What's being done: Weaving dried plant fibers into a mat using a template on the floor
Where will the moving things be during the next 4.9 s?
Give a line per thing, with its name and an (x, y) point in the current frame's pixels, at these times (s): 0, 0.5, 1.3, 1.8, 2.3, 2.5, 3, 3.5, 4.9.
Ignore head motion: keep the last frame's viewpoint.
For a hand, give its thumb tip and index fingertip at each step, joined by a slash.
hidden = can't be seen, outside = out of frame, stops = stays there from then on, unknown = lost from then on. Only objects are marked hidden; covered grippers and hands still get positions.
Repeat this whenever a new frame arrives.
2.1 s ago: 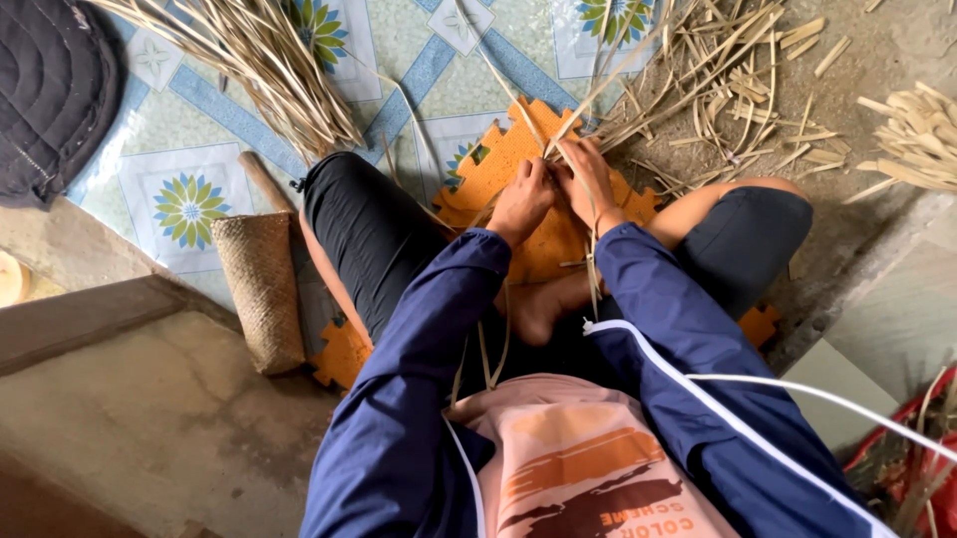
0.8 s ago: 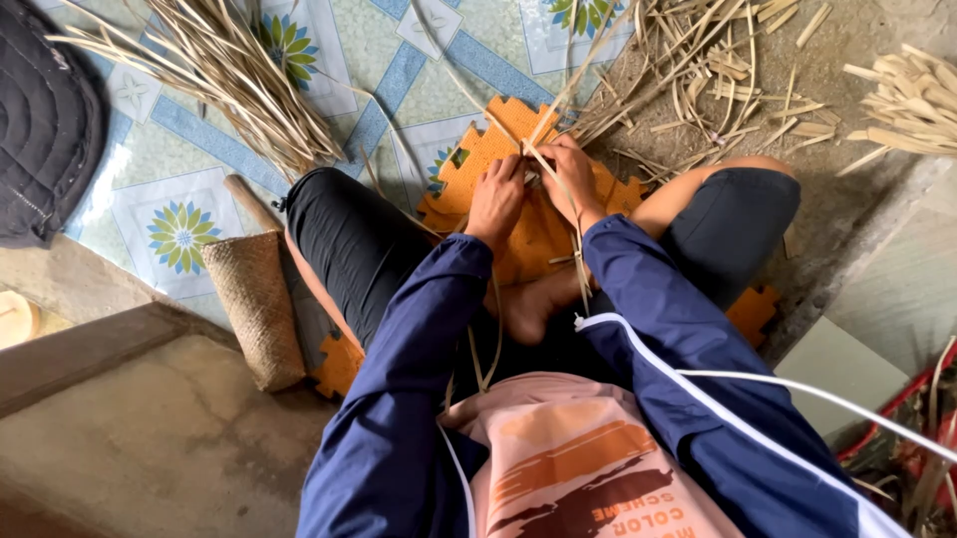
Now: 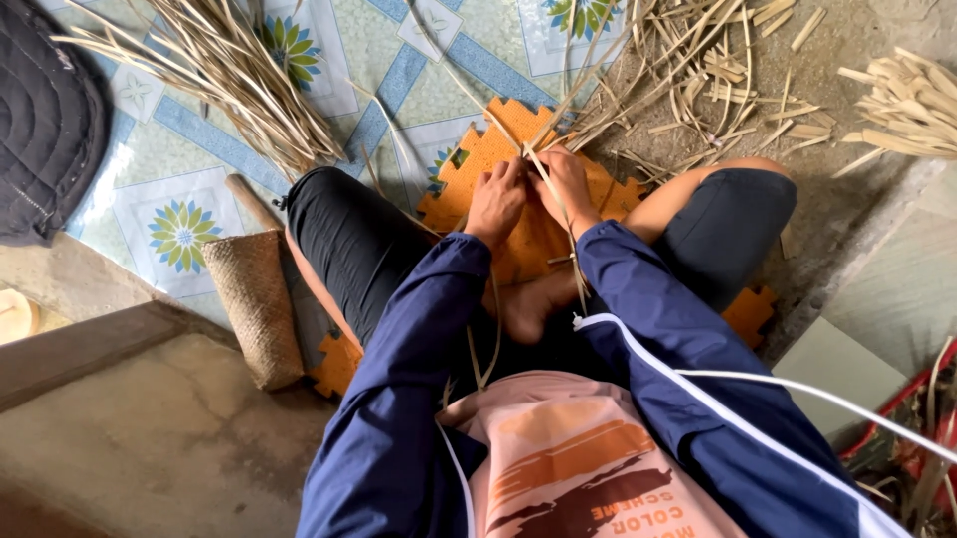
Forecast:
left hand: (523, 192)/(521, 182) (524, 192)/(520, 186) (528, 186)/(525, 176) (524, 183)/(526, 167) (528, 191)/(527, 183) (526, 193)/(525, 189) (525, 189)/(525, 175) (522, 190)/(522, 163) (533, 185)/(530, 159)
right hand: (524, 175)/(523, 158) (533, 170)/(525, 161) (542, 162)/(528, 163) (538, 159)/(527, 160) (502, 128)/(502, 122) (492, 126)/(495, 124) (524, 156)/(523, 153) (532, 166)/(525, 159) (553, 182)/(555, 172)

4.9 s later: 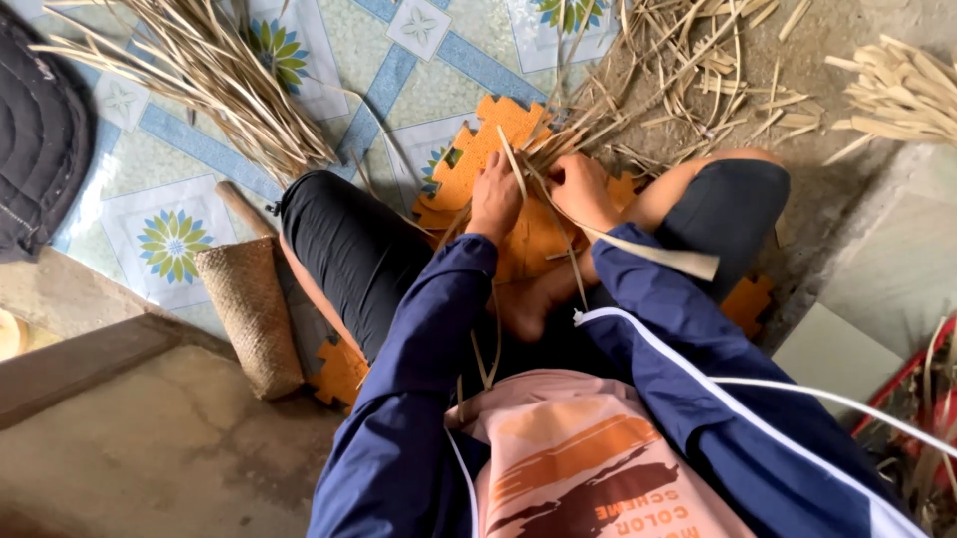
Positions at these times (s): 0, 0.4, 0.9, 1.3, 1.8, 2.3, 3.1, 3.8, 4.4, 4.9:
left hand: (525, 184)/(520, 158) (526, 181)/(523, 160) (523, 183)/(520, 170) (513, 191)/(510, 183) (519, 187)/(514, 182) (510, 182)/(508, 159) (517, 179)/(507, 155) (515, 171)/(513, 168) (518, 152)/(516, 162) (521, 149)/(519, 152)
right hand: (544, 180)/(545, 170) (542, 179)/(541, 170) (543, 172)/(542, 165) (515, 265)/(541, 265) (480, 128)/(502, 110) (507, 91)/(501, 94) (528, 179)/(529, 174) (533, 166)/(531, 162) (518, 184)/(528, 174) (522, 178)/(527, 173)

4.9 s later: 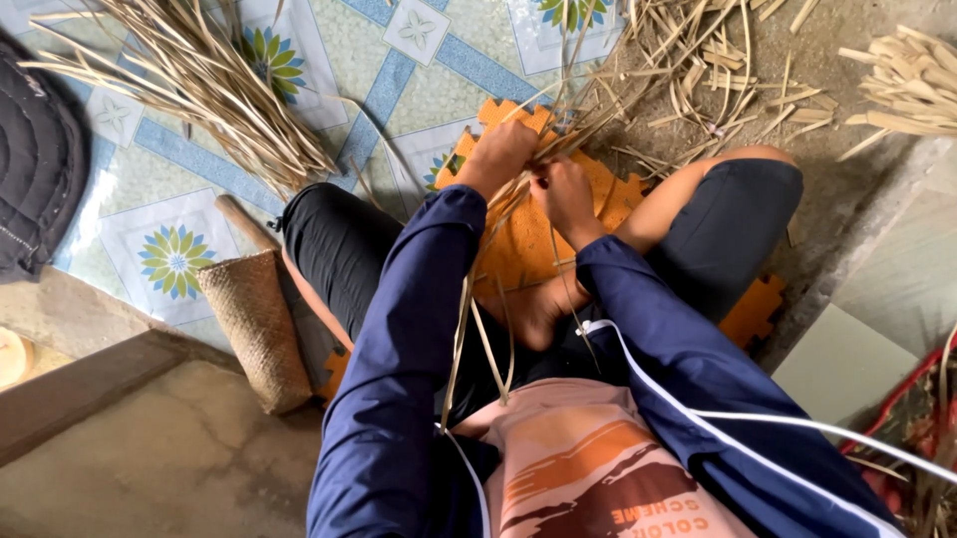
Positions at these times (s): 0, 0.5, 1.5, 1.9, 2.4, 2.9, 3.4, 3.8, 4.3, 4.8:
left hand: (528, 147)/(526, 150) (517, 160)/(514, 158) (523, 176)/(519, 164) (526, 175)/(519, 173) (527, 175)/(520, 178) (528, 177)/(523, 179) (530, 183)/(519, 172) (534, 183)/(521, 168) stops
right hand: (530, 179)/(536, 174) (531, 178)/(531, 170) (535, 182)/(524, 170) (548, 190)/(541, 178) (542, 186)/(541, 176) (535, 183)/(539, 178) stops

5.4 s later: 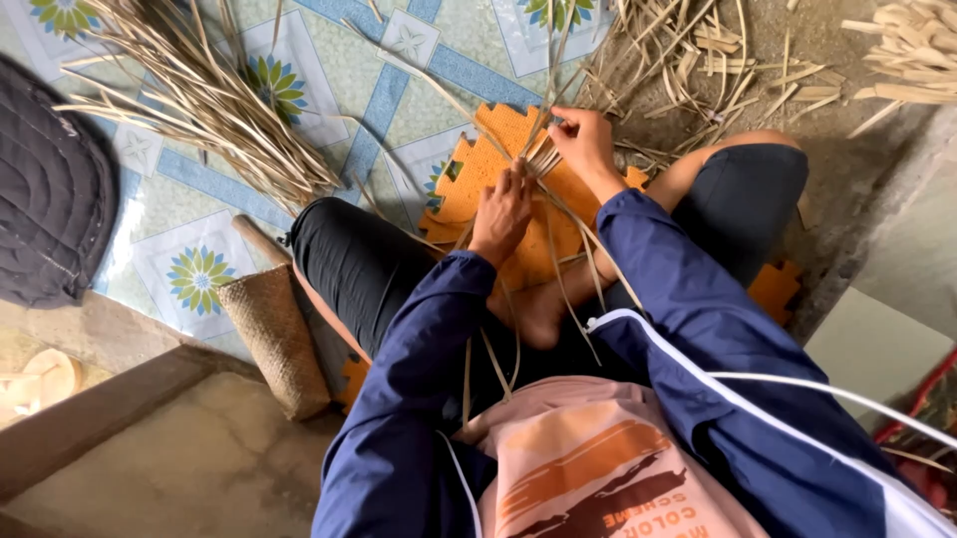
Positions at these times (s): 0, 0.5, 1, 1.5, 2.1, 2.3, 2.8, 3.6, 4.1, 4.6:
left hand: (524, 198)/(531, 171) (517, 201)/(534, 170) (523, 200)/(535, 170) (525, 202)/(532, 175) (527, 210)/(530, 187) (524, 217)/(529, 187) (516, 214)/(515, 180) (511, 186)/(512, 172) (534, 203)/(534, 183) (536, 205)/(537, 188)
right hand: (546, 128)/(547, 111) (544, 104)/(540, 105) (529, 149)/(525, 141) (528, 155)/(538, 158) (524, 170)/(529, 164) (525, 173)/(521, 171) (518, 190)/(515, 174) (536, 187)/(523, 167) (544, 183)/(523, 164) (557, 158)/(567, 131)

